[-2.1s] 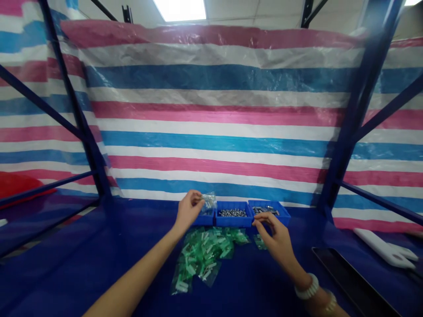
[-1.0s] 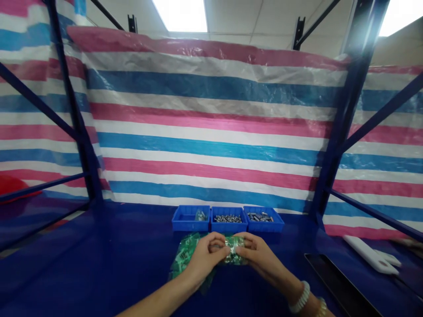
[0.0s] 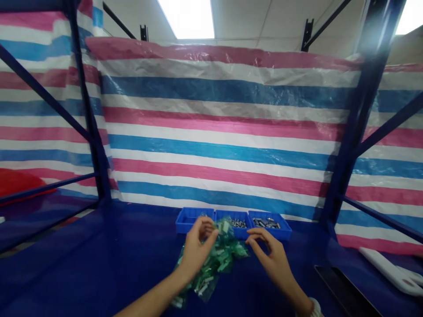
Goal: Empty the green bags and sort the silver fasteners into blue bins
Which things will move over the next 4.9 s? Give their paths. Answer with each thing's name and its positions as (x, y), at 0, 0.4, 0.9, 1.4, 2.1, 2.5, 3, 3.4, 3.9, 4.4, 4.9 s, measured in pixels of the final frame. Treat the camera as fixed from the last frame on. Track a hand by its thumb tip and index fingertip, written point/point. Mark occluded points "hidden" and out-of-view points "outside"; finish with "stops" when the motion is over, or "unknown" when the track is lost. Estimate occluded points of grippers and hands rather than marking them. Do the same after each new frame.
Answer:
small green bag of fasteners: (225, 230) (206, 217) (205, 218) (204, 218) (204, 218) (204, 218) (204, 218) (204, 218) hidden hidden hidden
small green bag of fasteners: hidden (237, 250) (237, 250) (241, 252) (243, 243) (233, 257) (235, 258) (238, 256) (206, 207) (206, 217) (204, 218)
small green bag of fasteners: hidden hidden hidden hidden (247, 273) (247, 273) (247, 273) (247, 273) (247, 273) (250, 266) (235, 251)
left hand: (215, 229)/(212, 225) (205, 210)/(203, 209) (204, 213)/(202, 211) (218, 234)/(224, 228) (229, 254)/(231, 243) (232, 248)/(227, 241) (235, 255)/(231, 252) (229, 263)/(235, 270) (203, 203)/(204, 204) (206, 211)/(206, 207) (234, 250)/(229, 245)
right hand: (250, 239)/(247, 235) (248, 248)/(244, 247) (247, 254)/(239, 245) (249, 259)/(240, 251) (248, 237)/(248, 244) (237, 255)/(243, 262) (238, 250)/(238, 257) (254, 252)/(244, 260) (249, 240)/(247, 239) (252, 272)/(252, 260) (239, 256)/(237, 250)

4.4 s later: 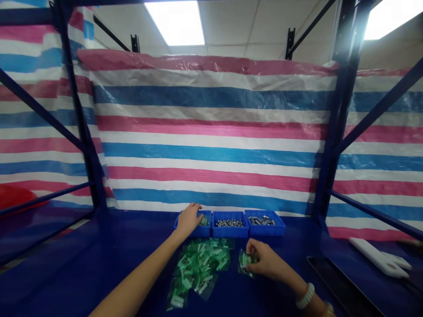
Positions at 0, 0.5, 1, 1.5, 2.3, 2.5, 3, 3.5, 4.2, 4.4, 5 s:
small green bag of fasteners: (247, 263) (232, 249) (233, 248) (203, 220) (202, 220) (202, 220) (202, 220) hidden hidden hidden hidden
small green bag of fasteners: hidden hidden hidden (224, 245) (231, 241) (231, 244) (232, 248) (202, 219) stops
small green bag of fasteners: hidden hidden hidden hidden hidden hidden hidden (221, 260) (223, 260) (226, 261) (230, 258)
left hand: (203, 214)/(204, 210) (231, 249)/(226, 245) (225, 250)/(226, 253) (200, 209)/(199, 211) (230, 242)/(227, 239) (227, 245)/(225, 241) (220, 252)/(225, 259) (199, 209)/(196, 211) (202, 220)/(203, 211) (210, 233)/(214, 225) (226, 250)/(228, 248)
right hand: (250, 270)/(249, 258) (235, 254)/(234, 249) (246, 250)/(240, 247) (243, 250)/(236, 246) (241, 245)/(238, 230) (238, 247)/(237, 230) (247, 251)/(241, 258) (241, 242)/(239, 238) (234, 264)/(228, 263) (238, 265)/(237, 267) (236, 247)/(235, 249)

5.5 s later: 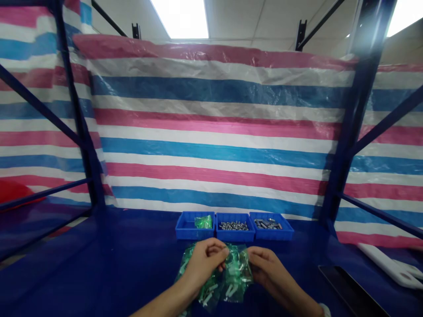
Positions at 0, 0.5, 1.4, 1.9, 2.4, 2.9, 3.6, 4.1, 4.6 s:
small green bag of fasteners: (237, 262) (235, 257) (201, 219) (205, 219) (193, 222) stops
small green bag of fasteners: hidden hidden (238, 279) (238, 279) (238, 279) (238, 279) (238, 279) (237, 282) (250, 265)
small green bag of fasteners: (233, 287) (231, 285) (241, 301) stops
left hand: (230, 248)/(227, 251) (232, 258)/(229, 249) (192, 214)/(192, 216) (201, 213)/(198, 210) (188, 213)/(185, 208) (198, 217)/(194, 213) (204, 218)/(201, 214) (210, 219)/(208, 217) (245, 260)/(240, 251)
right hand: (243, 253)/(241, 261) (240, 264)/(243, 263) (252, 250)/(246, 245) (251, 251)/(246, 252) (250, 255)/(243, 254) (248, 256)/(243, 257) (251, 252)/(245, 251) (244, 275)/(248, 271) (248, 244)/(254, 254)

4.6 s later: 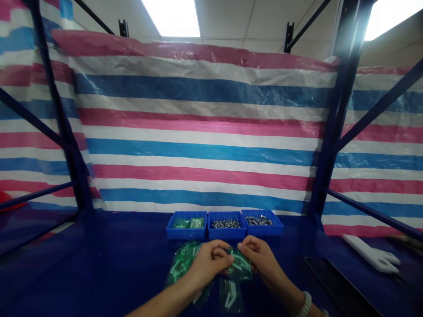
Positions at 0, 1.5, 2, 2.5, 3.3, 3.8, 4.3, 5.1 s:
small green bag of fasteners: (239, 263) (198, 222) (195, 223) (195, 223) hidden hidden hidden hidden
small green bag of fasteners: (230, 295) (230, 295) (230, 295) (230, 295) (230, 295) (230, 295) (228, 279) (225, 258)
small green bag of fasteners: (218, 249) (218, 249) (229, 253) (224, 259) (195, 218) (193, 223) stops
left hand: (235, 258)/(231, 249) (200, 219)/(198, 214) (205, 242)/(206, 225) (224, 259)/(219, 247) (192, 216)/(192, 213) (183, 215)/(181, 211) (185, 218)/(187, 205) (217, 266)/(223, 272)
right hand: (238, 242)/(244, 252) (230, 264)/(223, 256) (237, 259)/(231, 257) (230, 256)/(229, 262) (241, 254)/(234, 254) (230, 277)/(226, 264) (232, 275)/(237, 266) (235, 262)/(234, 263)

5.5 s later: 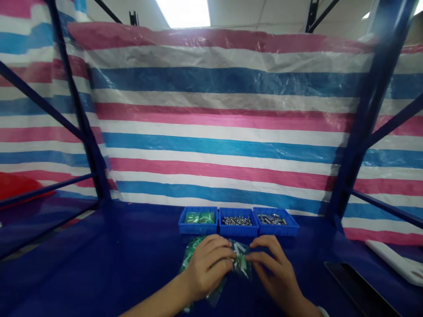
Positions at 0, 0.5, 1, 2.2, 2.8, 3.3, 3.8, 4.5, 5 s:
small green bag of fasteners: (241, 260) (190, 214) hidden (191, 216) hidden hidden hidden hidden hidden
small green bag of fasteners: hidden (211, 252) (211, 252) (231, 244) (188, 210) (189, 217) (189, 217) (189, 217) hidden
small green bag of fasteners: hidden hidden hidden hidden hidden (209, 251) (226, 243) (232, 251) (201, 209)
left hand: (230, 262)/(235, 271) (186, 211)/(187, 204) (188, 217)/(195, 206) (220, 253)/(228, 264) (184, 205)/(183, 201) (184, 210)/(185, 205) (228, 244)/(224, 238) (221, 264)/(232, 271) (199, 206)/(204, 198)
right hand: (257, 256)/(248, 260) (245, 259)/(237, 252) (224, 255)/(210, 254) (246, 241)/(236, 249) (231, 249)/(226, 250) (227, 266)/(209, 256) (231, 240)/(235, 245) (242, 248)/(235, 254) (250, 234)/(245, 232)

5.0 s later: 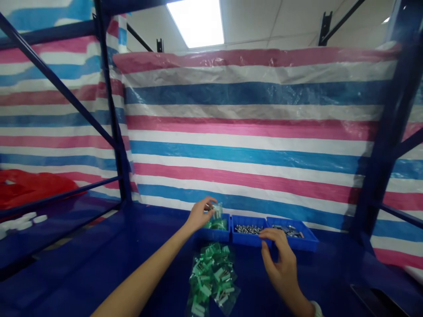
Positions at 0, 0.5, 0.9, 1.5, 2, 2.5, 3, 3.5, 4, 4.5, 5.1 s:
small green bag of fasteners: (215, 212) (221, 222) (220, 221) (220, 221) (220, 221) hidden hidden hidden hidden hidden hidden
small green bag of fasteners: hidden (226, 252) (234, 253) (236, 253) (243, 251) (217, 213) (223, 220) (221, 221) (221, 221) (221, 221) hidden
small green bag of fasteners: hidden hidden hidden hidden hidden hidden hidden (222, 271) (243, 259) (240, 243) (212, 221)
left hand: (214, 209)/(219, 202) (221, 220)/(227, 215) (220, 231)/(226, 230) (234, 239)/(230, 238) (228, 253)/(235, 262) (211, 206)/(213, 207) (219, 216)/(221, 216) (224, 222)/(229, 217) (244, 249)/(241, 242) (236, 245)/(235, 242) (216, 215)/(217, 213)
right hand: (266, 241)/(261, 238) (246, 268)/(230, 250) (246, 258)/(239, 257) (242, 253)/(242, 253) (258, 253)/(251, 261) (257, 245)/(248, 242) (256, 249)/(247, 248) (239, 278)/(223, 279) (244, 243)/(244, 245) (247, 248)/(249, 248) (258, 245)/(252, 241)

